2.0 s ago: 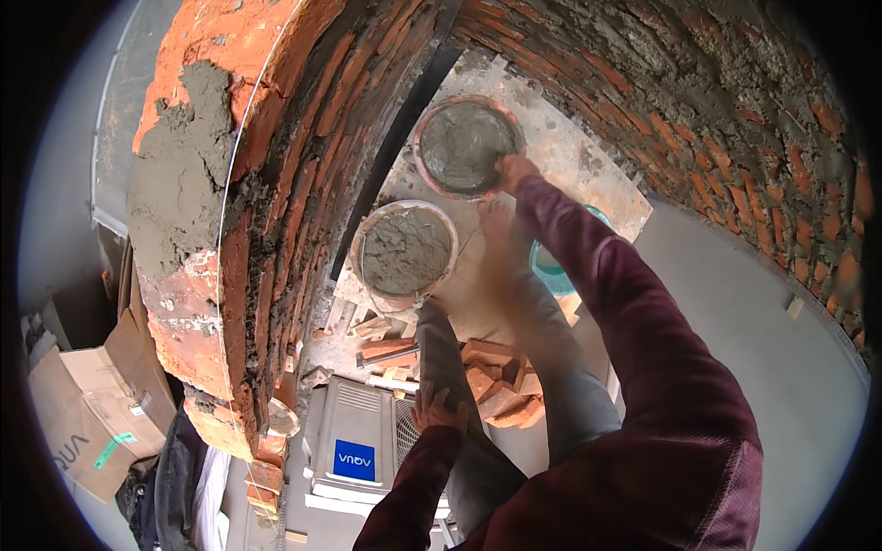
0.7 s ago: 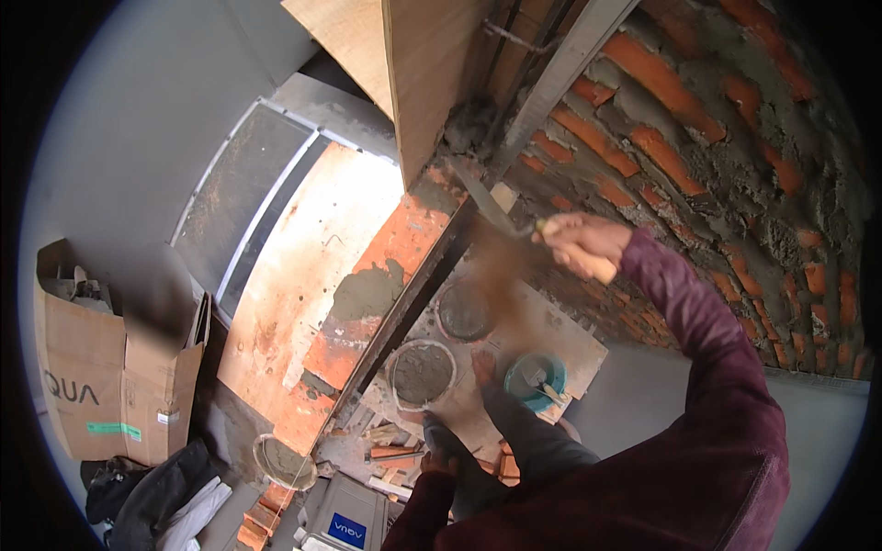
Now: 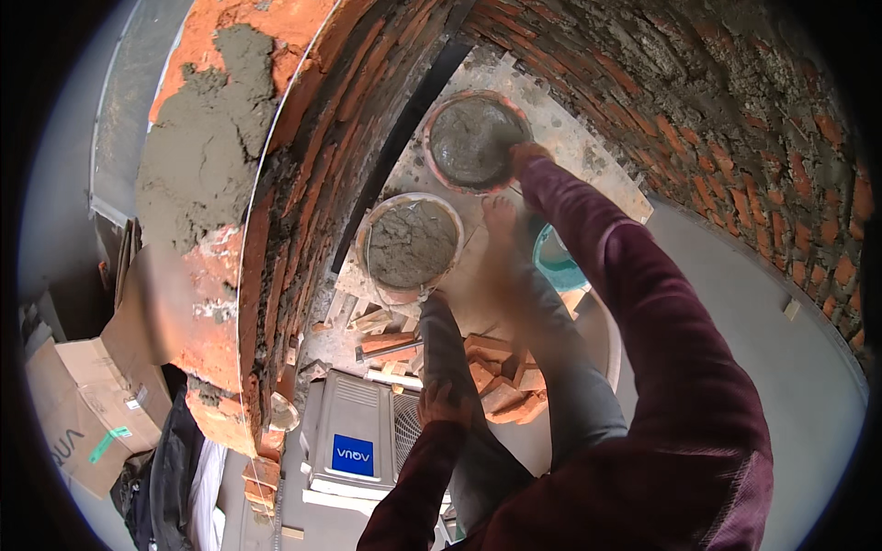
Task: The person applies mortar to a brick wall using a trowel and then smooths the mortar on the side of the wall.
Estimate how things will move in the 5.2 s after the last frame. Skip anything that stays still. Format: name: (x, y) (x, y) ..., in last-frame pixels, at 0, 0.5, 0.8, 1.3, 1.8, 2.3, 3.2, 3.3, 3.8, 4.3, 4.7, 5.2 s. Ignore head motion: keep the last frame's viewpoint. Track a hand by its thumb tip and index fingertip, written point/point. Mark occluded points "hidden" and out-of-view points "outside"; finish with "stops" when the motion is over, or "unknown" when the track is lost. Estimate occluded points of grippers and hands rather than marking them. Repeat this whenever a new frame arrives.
metal trowel with wooden handle: (502, 154) (496, 177) (530, 206) hidden (561, 161) (493, 175) (538, 203) (558, 234) hidden hidden hidden hidden
left hand: (466, 401)/(447, 384) (459, 403)/(442, 384) (460, 395)/(440, 374) (470, 377)/(449, 354) (477, 393)/(457, 372) (464, 403)/(448, 386) (461, 393)/(441, 374) (461, 388)/(441, 368) (464, 384)/(447, 370) (433, 402)/(420, 388) (448, 410)/(438, 394) (374, 427)/(367, 415)
right hand: (513, 160)/(515, 159) (502, 203)/(504, 193) (562, 258)/(564, 244) unknown

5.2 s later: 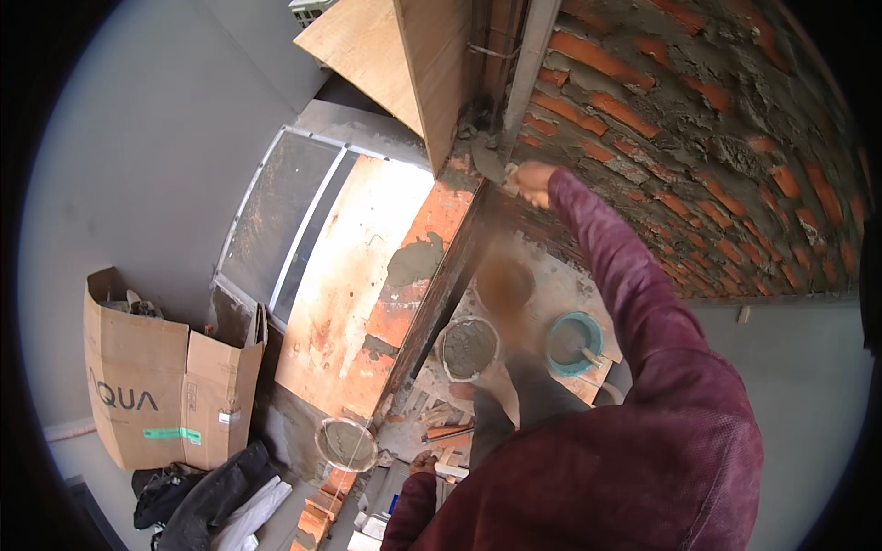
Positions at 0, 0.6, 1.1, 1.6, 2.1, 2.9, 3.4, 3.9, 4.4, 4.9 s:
metal trowel with wooden handle: (496, 169) (488, 178) (474, 162) (477, 193) (498, 160) (485, 163) (483, 167) (500, 210) (528, 276) (505, 308)
left hand: (436, 457)/(432, 451) (461, 461)/(457, 454) (458, 470)/(454, 465) (462, 462)/(460, 457) (466, 440)/(462, 437) (456, 453)/(453, 448) (461, 455)/(457, 450) (486, 439)/(480, 433) (493, 452)/(478, 438) (477, 449)/(468, 434)
right hand: (511, 179)/(515, 188) (502, 194)/(505, 204) (481, 163)/(470, 170) (496, 200)/(498, 215) (515, 173)/(518, 181) (495, 165)/(486, 173) (501, 169)/(486, 175) (524, 228)/(517, 234) (538, 289)/(541, 288) (502, 322)/(506, 320)

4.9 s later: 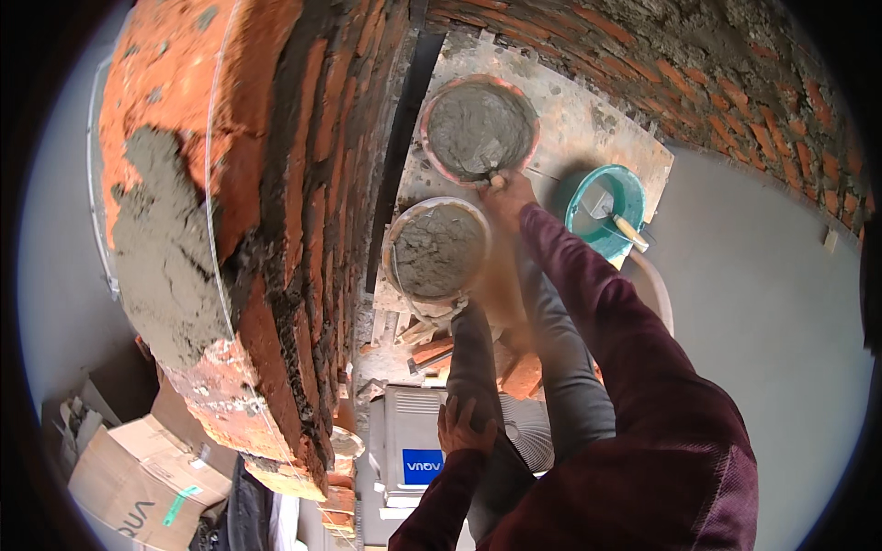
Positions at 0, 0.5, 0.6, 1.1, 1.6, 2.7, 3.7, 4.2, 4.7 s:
metal trowel with wooden handle: (489, 161) (519, 180) (540, 213) hidden (592, 135) (504, 164) hidden hidden hidden
left hand: (493, 424)/(473, 401) (485, 421)/(465, 398) (487, 415)/(463, 391) (474, 412)/(455, 398) (523, 408)/(494, 386) (493, 419)/(475, 396) (485, 421)/(457, 411) (471, 428)/(455, 416) (478, 445)/(465, 430)
right hand: (488, 186)/(493, 180) (530, 224)/(530, 214) (556, 266)/(554, 254) unknown

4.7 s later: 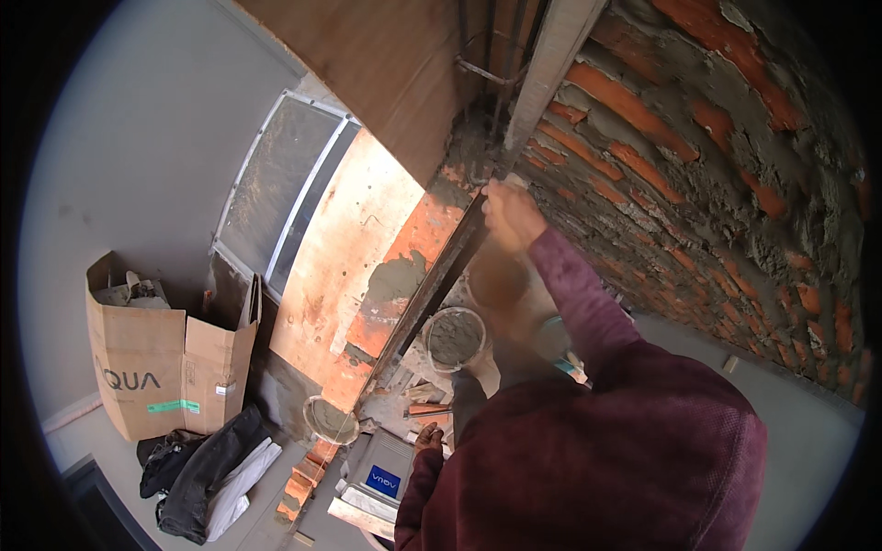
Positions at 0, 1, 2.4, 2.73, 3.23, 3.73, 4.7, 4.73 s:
metal trowel with wooden handle: (482, 176) (497, 170) (506, 299) (509, 298) (506, 344) (498, 219) (527, 279) (524, 276)
left hand: (439, 433)/(435, 425) (446, 428)/(441, 418) (458, 440)/(452, 422) (453, 439)/(447, 420) (450, 424)/(438, 404) (437, 438)/(422, 427) (472, 443)/(460, 422) (470, 443)/(459, 423)
right hand: (495, 181)/(487, 194) (518, 168)/(504, 182) (504, 309)/(509, 306) (506, 318)/(508, 311) (517, 381)/(520, 371) (524, 228)/(517, 235) (536, 298)/(541, 297) (532, 295)/(536, 294)

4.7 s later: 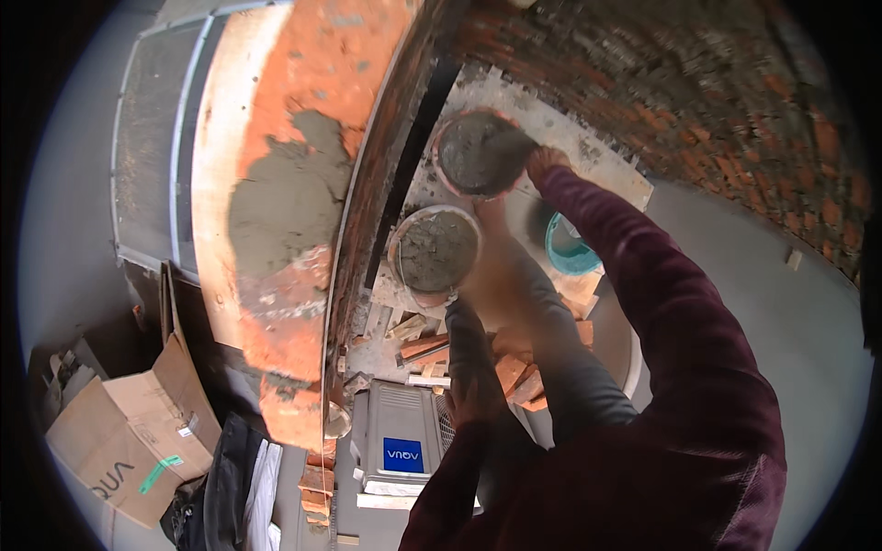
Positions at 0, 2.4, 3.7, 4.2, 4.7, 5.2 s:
metal trowel with wooden handle: (517, 147) outside outside outside (565, 182) (487, 169)
left hand: (501, 406)/(478, 382) (457, 412)/(441, 401) (481, 414)/(464, 402) (480, 410)/(464, 397) (522, 399)/(492, 371) (492, 404)/(475, 385)
right hand: (536, 173)/(541, 171) outside outside outside (592, 209)/(593, 192) (500, 178)/(500, 174)

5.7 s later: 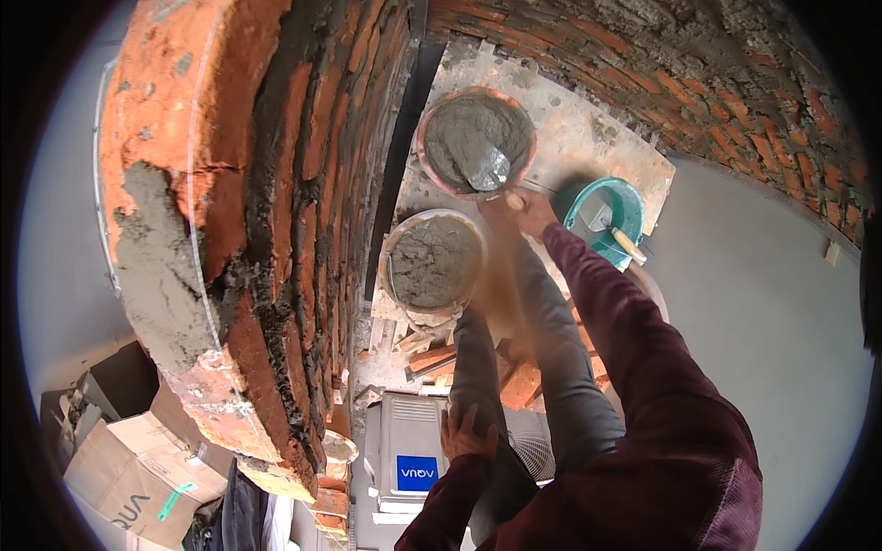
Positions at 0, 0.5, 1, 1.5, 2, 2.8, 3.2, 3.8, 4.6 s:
metal trowel with wooden handle: (496, 174) (574, 335) hidden (535, 148) (491, 165) (556, 248) hidden hidden hidden
left hand: (495, 430)/(474, 405) (486, 420)/(459, 394) (491, 426)/(461, 414) (514, 418)/(484, 396) (499, 423)/(482, 404) (490, 411)/(463, 390) (472, 420)/(437, 404) (480, 453)/(461, 437) (485, 455)/(463, 440)
right hand: (510, 210)/(509, 196) (626, 401)/(620, 358) unknown

